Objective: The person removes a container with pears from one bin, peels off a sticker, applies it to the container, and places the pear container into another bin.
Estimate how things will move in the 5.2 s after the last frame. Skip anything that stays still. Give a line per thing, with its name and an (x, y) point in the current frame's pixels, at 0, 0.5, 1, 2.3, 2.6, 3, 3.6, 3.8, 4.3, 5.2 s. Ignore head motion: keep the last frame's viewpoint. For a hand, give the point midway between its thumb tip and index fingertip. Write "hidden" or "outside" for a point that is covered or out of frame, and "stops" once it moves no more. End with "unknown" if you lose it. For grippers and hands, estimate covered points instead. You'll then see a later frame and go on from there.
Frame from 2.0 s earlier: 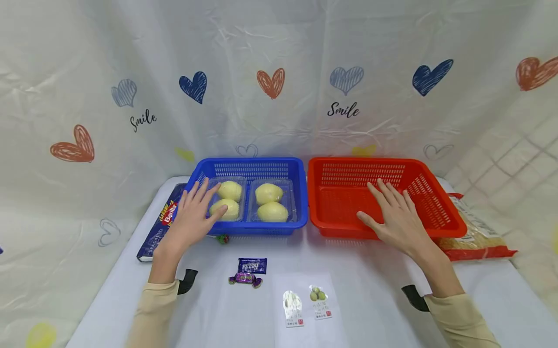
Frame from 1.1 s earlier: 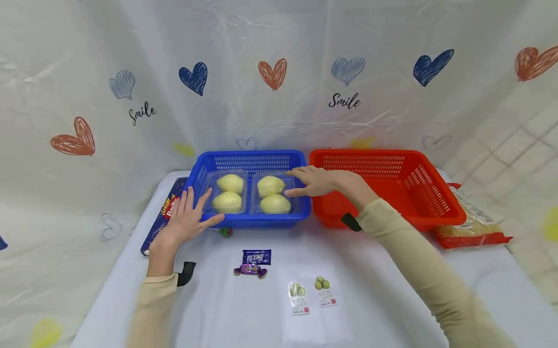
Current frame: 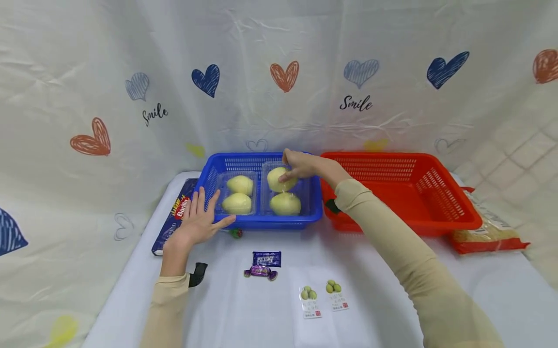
clear plastic container of two pears: (282, 190) (290, 179) (297, 210) (283, 320) stops
white sticker with pear picture: (336, 295) (336, 295) (336, 295) (336, 295) (336, 295) (336, 295) (330, 287) (330, 284) (337, 271) (278, 305)
right hand: (288, 172) (304, 169) (319, 205) (286, 276) (323, 273) (339, 296) (341, 296) (343, 291) (353, 271) (293, 317)

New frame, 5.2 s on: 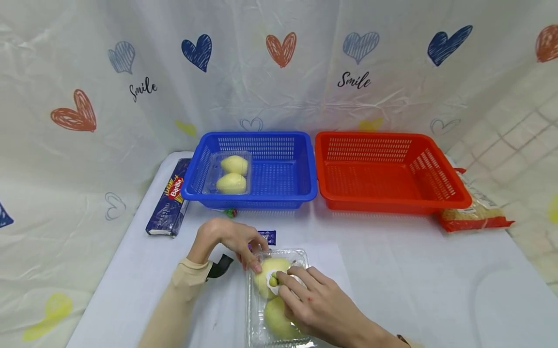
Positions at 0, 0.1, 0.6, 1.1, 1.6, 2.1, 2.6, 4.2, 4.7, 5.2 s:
clear plastic container of two pears: (280, 299) (279, 299) (279, 299) (281, 299) (282, 298) (283, 300) (290, 301) (408, 176) hidden hidden
white sticker with pear picture: (277, 284) (277, 284) (278, 288) (279, 289) (279, 288) (282, 289) (294, 297) (413, 174) hidden hidden
left hand: (272, 266) (272, 266) (272, 266) (272, 267) (277, 256) (277, 204) unknown
right hand: (293, 294) (292, 297) (287, 302) (288, 313) (289, 295) (283, 262) (296, 267) (416, 154) unknown

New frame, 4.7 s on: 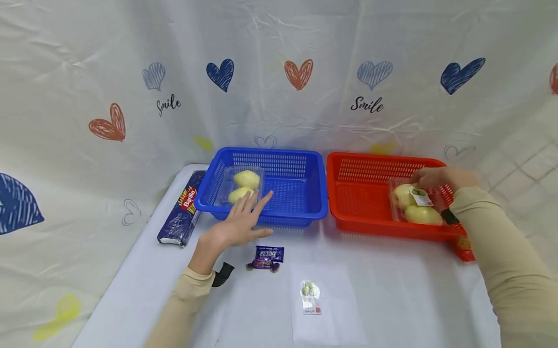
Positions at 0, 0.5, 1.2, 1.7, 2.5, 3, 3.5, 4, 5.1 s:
clear plastic container of two pears: (243, 187) (243, 187) (243, 187) (246, 187) (262, 179) (283, 166) (286, 281) (283, 306) (282, 303)
left hand: (276, 210) (235, 196) (238, 196) stops

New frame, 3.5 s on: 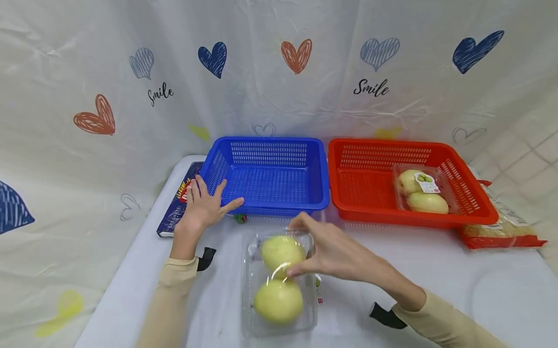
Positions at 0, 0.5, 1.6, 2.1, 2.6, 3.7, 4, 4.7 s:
clear plastic container of two pears: (280, 280) (278, 303) (278, 299) (277, 299) (277, 298) (276, 296) (276, 294) (301, 283)
white sticker with pear picture: (316, 288) (316, 288) (315, 289) (315, 276) (288, 276) (272, 287) (274, 283) (298, 272)
left hand: (237, 189) (240, 189) (273, 262) (270, 262) (269, 260) (276, 234) (274, 205) (273, 208)
right hand: (294, 249) (288, 271) (326, 298) (334, 279) (311, 283) (268, 340) (273, 331) (307, 316)

